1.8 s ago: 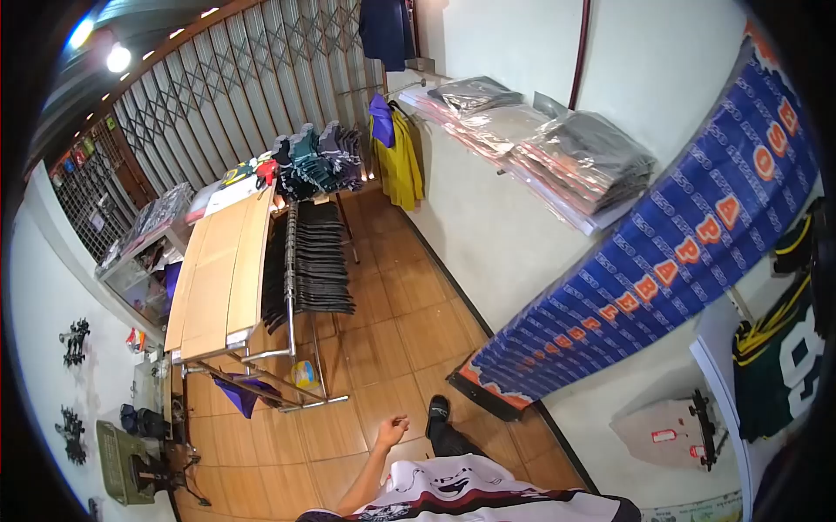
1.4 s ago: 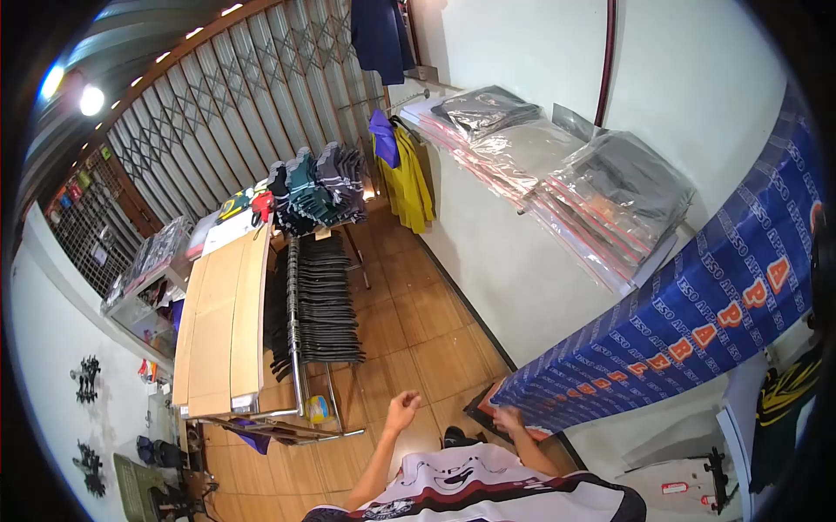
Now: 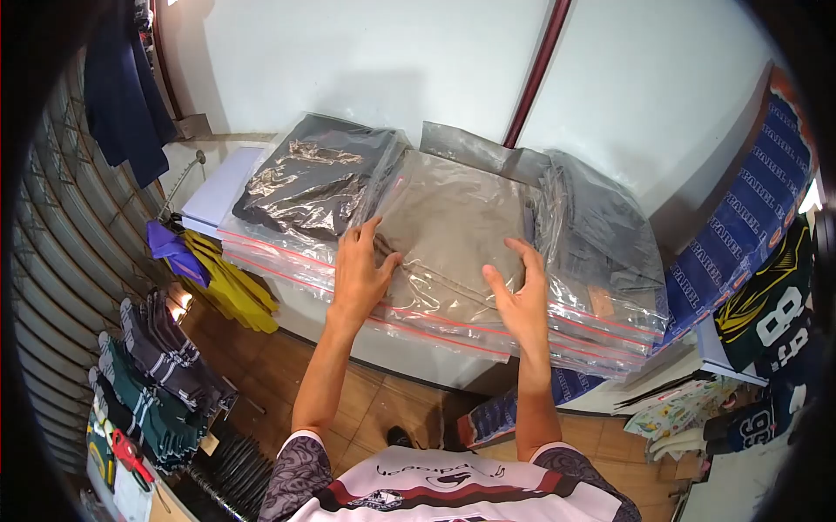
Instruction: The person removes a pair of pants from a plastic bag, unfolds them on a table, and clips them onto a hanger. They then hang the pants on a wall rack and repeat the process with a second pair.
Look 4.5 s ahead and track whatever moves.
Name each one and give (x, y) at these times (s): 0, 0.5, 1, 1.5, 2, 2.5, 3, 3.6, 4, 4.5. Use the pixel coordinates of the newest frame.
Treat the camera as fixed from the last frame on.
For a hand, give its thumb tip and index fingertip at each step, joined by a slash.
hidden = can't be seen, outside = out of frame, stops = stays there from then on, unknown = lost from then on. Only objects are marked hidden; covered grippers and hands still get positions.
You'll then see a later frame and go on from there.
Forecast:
khaki pants: (448, 238) (446, 275) (456, 398) outside outside hidden hidden hidden hidden hidden
clear plastic bag: (447, 245) (445, 280) (450, 394) outside outside outside outside outside stops
left hand: (395, 255)/(376, 217) (378, 286)/(378, 258) (395, 444)/(390, 422) outside outside unknown
right hand: (489, 270)/(510, 242) (504, 335)/(527, 288) (517, 440)/(517, 395) outside/(525, 515) outside outside outside outside outside outside

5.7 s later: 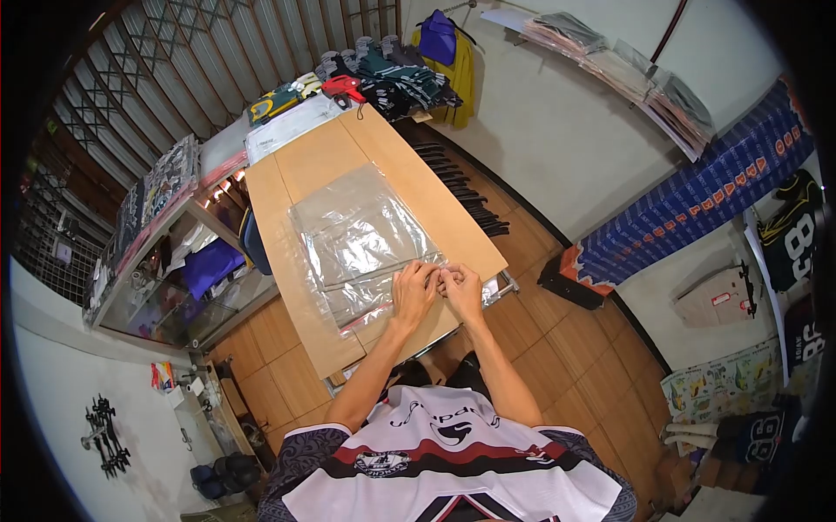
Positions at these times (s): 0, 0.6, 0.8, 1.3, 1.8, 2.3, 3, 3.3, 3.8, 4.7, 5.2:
khaki pants: (363, 243) (363, 243) (363, 243) (363, 243) (363, 243) (363, 243) (363, 243) (363, 243) (363, 238) (370, 277) (380, 281)
left hand: (436, 273)/(435, 268) (427, 267)/(426, 265) (428, 272)/(425, 267) (407, 275)/(404, 264) (372, 305)/(369, 295) (363, 320)/(357, 311) (342, 283)/(330, 276) (332, 259)/(317, 243) (318, 215)/(295, 207) (303, 214)/(283, 210) (286, 200)/(286, 202)
right hand: (443, 270)/(442, 270) (443, 270)/(444, 276) (442, 272)/(442, 277) (435, 281)/(437, 284) (416, 290)/(422, 293) (416, 290)/(422, 294) (414, 294)/(422, 294) (385, 313)/(385, 300) (378, 307)/(381, 302) (400, 339)/(398, 324) (379, 326)/(393, 290)

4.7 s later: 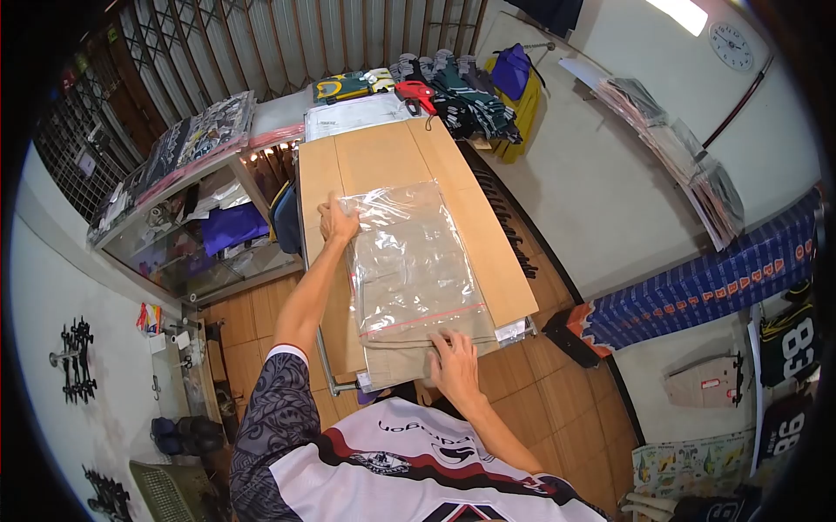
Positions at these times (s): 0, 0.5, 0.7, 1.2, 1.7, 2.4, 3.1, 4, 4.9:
clear plastic bag: (409, 258) (409, 259) (407, 245) (387, 152) (247, 366) (150, 459) (124, 333) (186, 152) (266, 74)
left hand: (355, 207)/(336, 196) (339, 187)/(338, 189) (341, 159)/(344, 163) (310, 38)/(316, 42) (97, 352)/(117, 338) (103, 420)/(110, 417) (112, 316)/(119, 316) (194, 154)/(197, 154) (254, 64)/(257, 67)
right hand: (430, 356)/(432, 341) (409, 339)/(433, 307) (409, 341)/(433, 309) (412, 342)/(435, 312) (422, 327)/(432, 304) (234, 395)/(233, 365) (195, 274)/(194, 278) (261, 135)/(263, 139) (317, 50)/(320, 52)

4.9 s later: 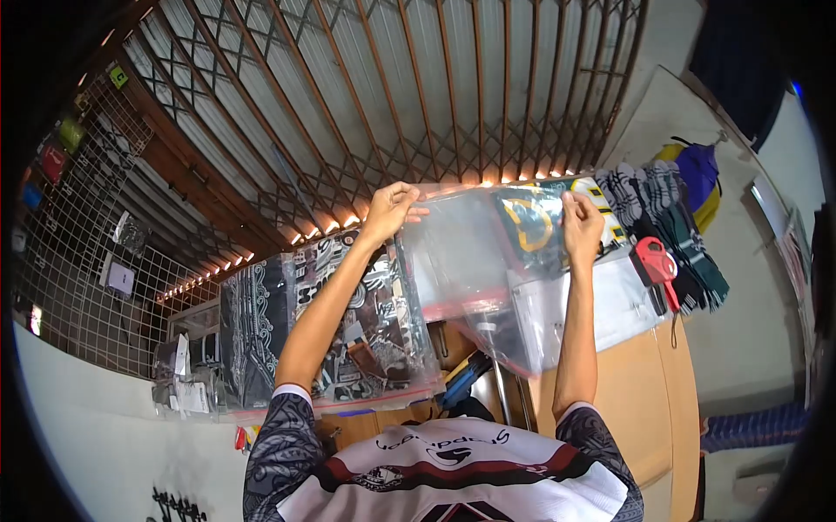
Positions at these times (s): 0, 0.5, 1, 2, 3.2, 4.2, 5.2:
clear plastic bag: (486, 268) (454, 246) (451, 243) (450, 242) (460, 275) stops
left hand: (417, 189)/(420, 194) (408, 188)/(410, 193) (413, 185)/(399, 174) (467, 329)/(465, 297) outside/(445, 503) outside outside
right hand: (565, 196)/(564, 196) (448, 280)/(457, 253) (443, 295)/(452, 269) (469, 308)/(487, 286) (487, 520)/(490, 516) outside outside

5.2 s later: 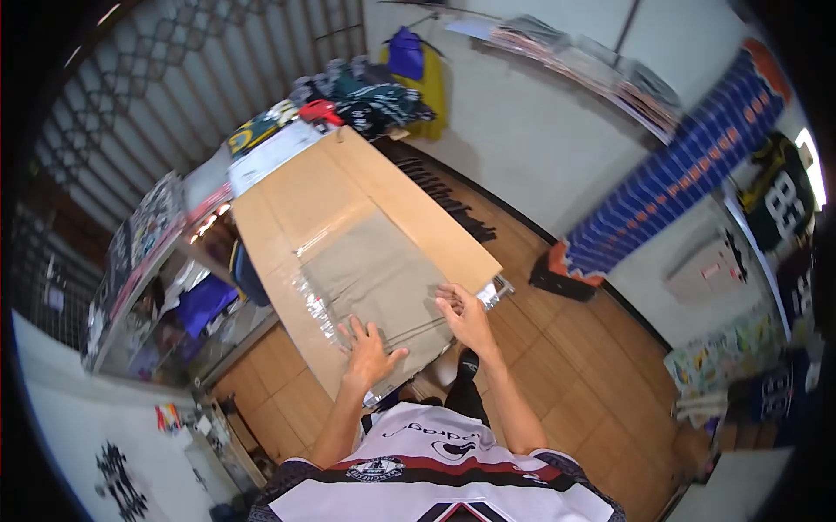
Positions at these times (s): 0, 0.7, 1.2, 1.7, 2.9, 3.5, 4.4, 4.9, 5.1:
khaki pants: (379, 294) (376, 301) (355, 275) (354, 253) (375, 271) (374, 273) (361, 245) stops
left hand: (406, 353)/(372, 331) (427, 319)/(375, 325) (361, 285)/(322, 287) (333, 247)/(313, 240) (402, 342)/(398, 326) (415, 318)/(383, 302) (399, 462)/(391, 451) outside outside
right hand: (439, 300)/(441, 287) (375, 259)/(364, 241) (386, 266)/(383, 235) (386, 282)/(379, 255) (476, 263)/(474, 263) (417, 300)/(418, 269) (368, 407)/(348, 386) outside outside

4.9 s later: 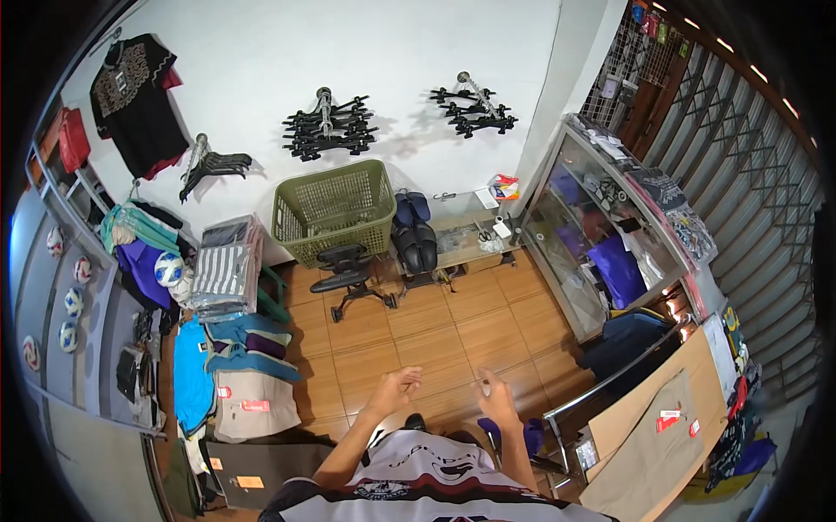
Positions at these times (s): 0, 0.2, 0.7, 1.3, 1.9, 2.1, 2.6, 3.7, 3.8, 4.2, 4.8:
black clip hanger: (485, 125) (485, 125) (485, 125) (485, 125) (485, 125) (486, 124) (512, 133) (512, 431) (495, 450) (494, 513) (602, 505)
left hand: (418, 385)/(420, 370) (422, 375)/(422, 357) (454, 282)/(452, 277) (472, 193)/(473, 191) (460, 128)/(462, 136) (461, 130)/(463, 135) (476, 135)/(479, 142) (533, 380)/(531, 382) (533, 399)/(530, 400) (547, 481)/(544, 481) (623, 455)/(625, 454)
right hand: (475, 384)/(483, 369) (460, 377)/(465, 363) (480, 281)/(486, 272) (494, 210)/(494, 209) (488, 128)/(490, 132) (487, 124)/(488, 127) (506, 132)/(505, 134) (456, 474)/(463, 468) (433, 497)/(443, 489) outside outside

